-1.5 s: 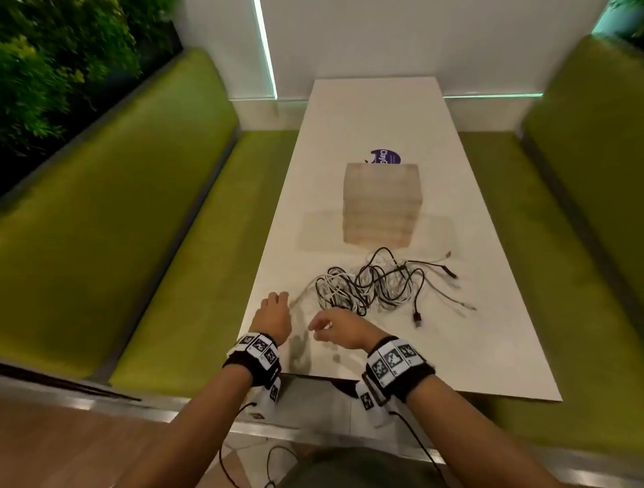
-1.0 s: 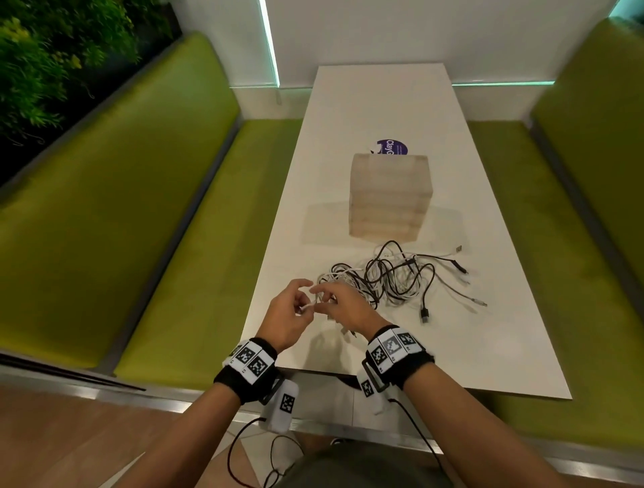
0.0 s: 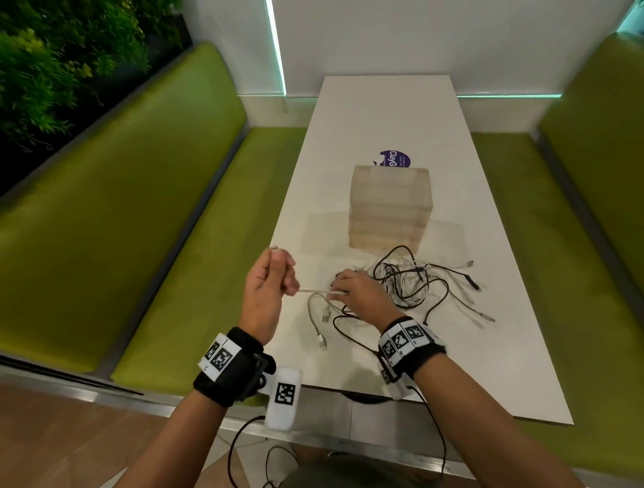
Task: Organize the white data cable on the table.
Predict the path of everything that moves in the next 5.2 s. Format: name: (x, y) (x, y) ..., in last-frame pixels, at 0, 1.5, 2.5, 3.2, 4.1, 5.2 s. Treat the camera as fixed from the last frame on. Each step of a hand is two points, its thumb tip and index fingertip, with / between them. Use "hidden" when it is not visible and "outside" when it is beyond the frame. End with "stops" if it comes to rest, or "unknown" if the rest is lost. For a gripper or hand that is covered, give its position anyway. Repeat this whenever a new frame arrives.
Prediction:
white data cable bunch: (305, 291) (347, 273) (364, 274) (359, 276) (331, 228) (368, 257)
tangle of black and white cables: (401, 285) (415, 289) (416, 294) (417, 295) (415, 289) (409, 289)
left hand: (280, 253)/(294, 269) (350, 266)/(354, 278) (371, 277)/(360, 268) (378, 283)/(371, 264) (354, 210)/(351, 227) (381, 260)/(371, 247)
right hand: (326, 296)/(331, 297) (349, 267)/(357, 274) (364, 282)/(366, 272) (380, 272)/(374, 267) (376, 269)/(381, 268) (385, 267)/(381, 260)

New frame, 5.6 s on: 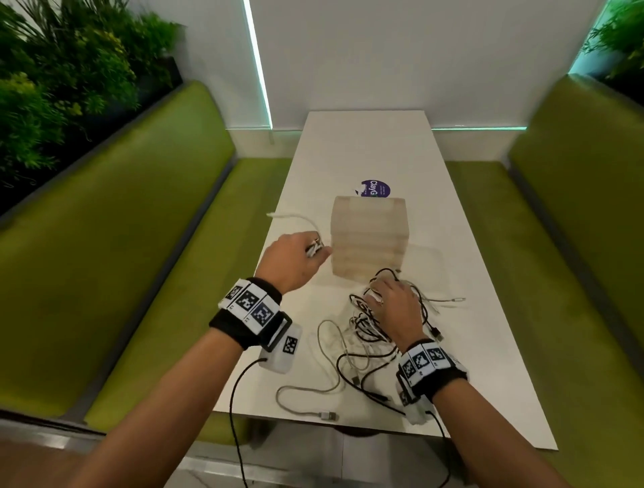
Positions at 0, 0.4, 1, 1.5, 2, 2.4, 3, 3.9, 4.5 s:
white data cable bunch: (313, 244) (329, 348) (325, 390) (323, 408) (309, 400) (295, 413) (326, 371) (288, 342) (319, 334)
tangle of black and white cables: (380, 322) (387, 337) (387, 337) (387, 337) (387, 337) (387, 337) (387, 337) (407, 327) (416, 321)
left hand: (330, 245)/(311, 257) (353, 370)/(340, 368) (313, 331)/(325, 349) (313, 342)/(324, 351) (306, 325)/(319, 344) (302, 346)/(313, 357) (331, 332)/(350, 336) (300, 290)/(303, 291) (326, 283)/(342, 292)
right hand: (368, 296)/(372, 293) (343, 350)/(326, 324) (348, 413)/(345, 409) (335, 456)/(333, 445) (333, 410)/(330, 394) (343, 390)/(334, 389) (334, 326)/(336, 314) (353, 296)/(350, 314) (336, 291)/(341, 318)

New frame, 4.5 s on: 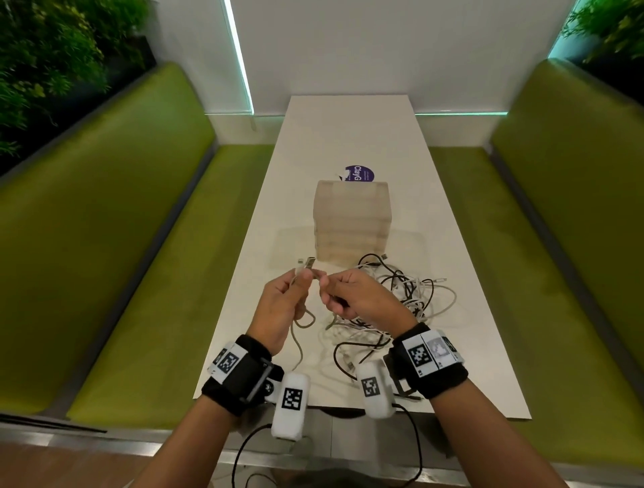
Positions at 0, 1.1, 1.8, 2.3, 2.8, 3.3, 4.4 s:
white data cable bunch: (301, 317) (299, 322) (301, 307) (277, 275) (288, 338) (313, 358) (294, 363)
tangle of black and white cables: (392, 297) (383, 302) (386, 302) (388, 306) (383, 313) (390, 311) (390, 311)
left hand: (307, 267)/(324, 276) (328, 279)/(318, 301) (320, 272)/(302, 288) (278, 231)/(278, 250) (315, 308)/(295, 323) (311, 300)/(324, 319) (302, 306)/(307, 320)
right hand: (318, 274)/(323, 301) (321, 289)/(320, 299) (327, 277)/(320, 275) (344, 285)/(342, 292) (340, 312)/(324, 277) (336, 337)/(328, 313) (373, 394)/(362, 380)

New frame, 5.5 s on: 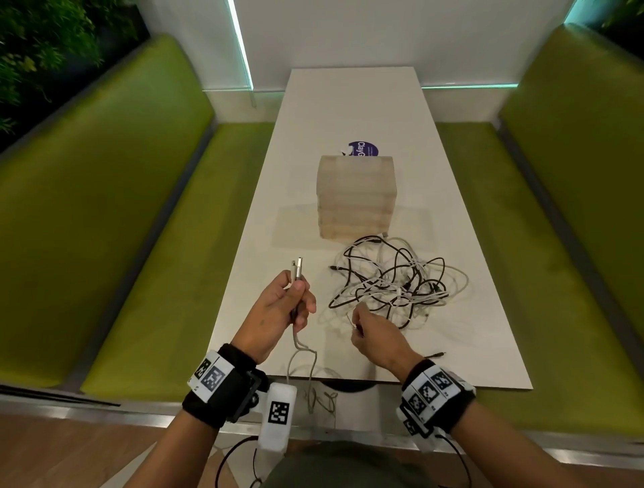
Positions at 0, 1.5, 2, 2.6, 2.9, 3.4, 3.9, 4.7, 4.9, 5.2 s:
white data cable bunch: (299, 340) (298, 271) (285, 282) (334, 286) (315, 281) (280, 287) (279, 298) (284, 318) (290, 321) (300, 322)
tangle of black and white cables: (390, 279) (389, 272) (384, 272) (394, 275) (396, 275) (380, 284) (391, 283) (392, 293) (393, 291) (387, 285)
left hand: (300, 280)/(305, 291) (274, 205)/(284, 205) (295, 208)/(304, 219) (360, 234)/(354, 254) (329, 222)/(328, 232) (307, 227)/(295, 243) (306, 230)/(306, 234) (294, 249)/(294, 268) (297, 252)/(298, 272) (308, 260)/(314, 276)
right hand: (356, 329)/(356, 323) (357, 274)/(365, 279) (372, 249)/(369, 266) (355, 239)/(359, 245) (355, 248)/(360, 251) (380, 261)/(381, 251) (342, 275)/(336, 285) (353, 402)/(326, 408) (364, 315)/(357, 305) (386, 288)/(387, 293)

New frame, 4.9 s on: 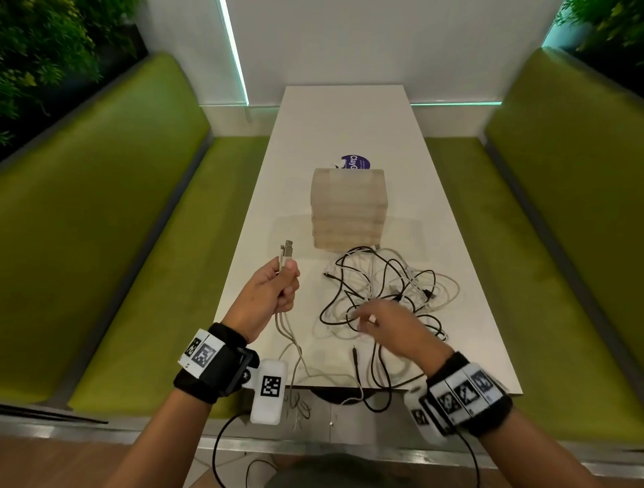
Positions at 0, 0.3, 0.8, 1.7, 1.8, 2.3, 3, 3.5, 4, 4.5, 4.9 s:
white data cable bunch: (285, 327) (294, 328) (320, 311) (277, 279) (272, 282) (326, 297) (274, 262) (292, 312) (273, 324) (272, 344) (276, 343)
tangle of black and white cables: (384, 297) (379, 293) (388, 289) (364, 283) (364, 280) (379, 283) (365, 283) (386, 282) (376, 286) stops
left hand: (292, 260)/(293, 279) (302, 268)/(309, 283) (323, 262)/(337, 270) (247, 209)/(259, 216) (246, 214)/(260, 223) (356, 255)/(353, 266) (256, 186)/(267, 201) (326, 257)/(326, 274) (285, 249)/(288, 260) (285, 273)/(289, 286) (300, 273)/(303, 289)
right hand: (357, 322)/(351, 313) (379, 296)/(379, 301) (338, 296)/(334, 296) (372, 275)/(375, 287) (377, 264)/(379, 280) (340, 280)/(336, 285) (372, 274)/(371, 281) (313, 282)/(305, 256) (324, 368)/(316, 362) (336, 371)/(324, 372) (331, 311)/(317, 306)

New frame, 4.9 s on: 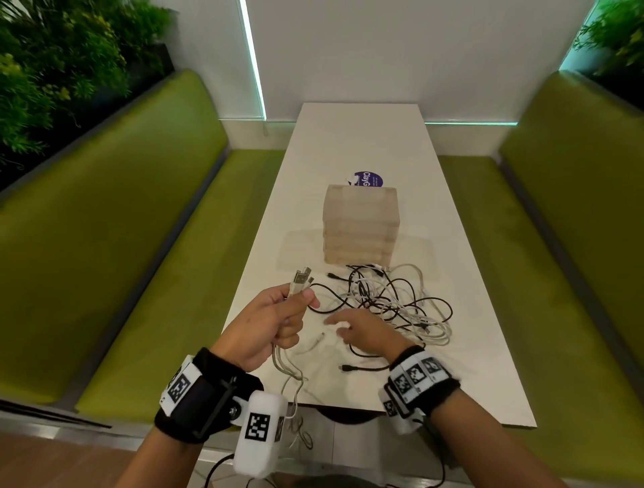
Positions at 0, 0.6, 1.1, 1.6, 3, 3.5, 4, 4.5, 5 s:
white data cable bunch: (284, 360) (286, 353) (293, 361) (298, 345) (307, 276) (287, 306) (309, 292) (267, 285) (304, 311)
tangle of black and white cables: (387, 304) (387, 304) (378, 307) (369, 301) (361, 311) (361, 308) (366, 304) (363, 307) (362, 299)
left hand: (310, 291)/(312, 307) (300, 275)/(304, 290) (312, 300)/(314, 311) (310, 292)/(317, 302) (294, 213)/(305, 219) (307, 238)/(306, 257) (318, 250)/(324, 247) (254, 229)/(260, 229) (326, 254)/(325, 269)
right hand: (339, 329)/(325, 323) (320, 417)/(315, 416) (391, 274)/(383, 273) (381, 271)/(381, 269) (329, 277)/(334, 283) (341, 239)/(338, 245) (340, 251)/(339, 251) (354, 259)/(356, 268) (335, 263)/(331, 260)

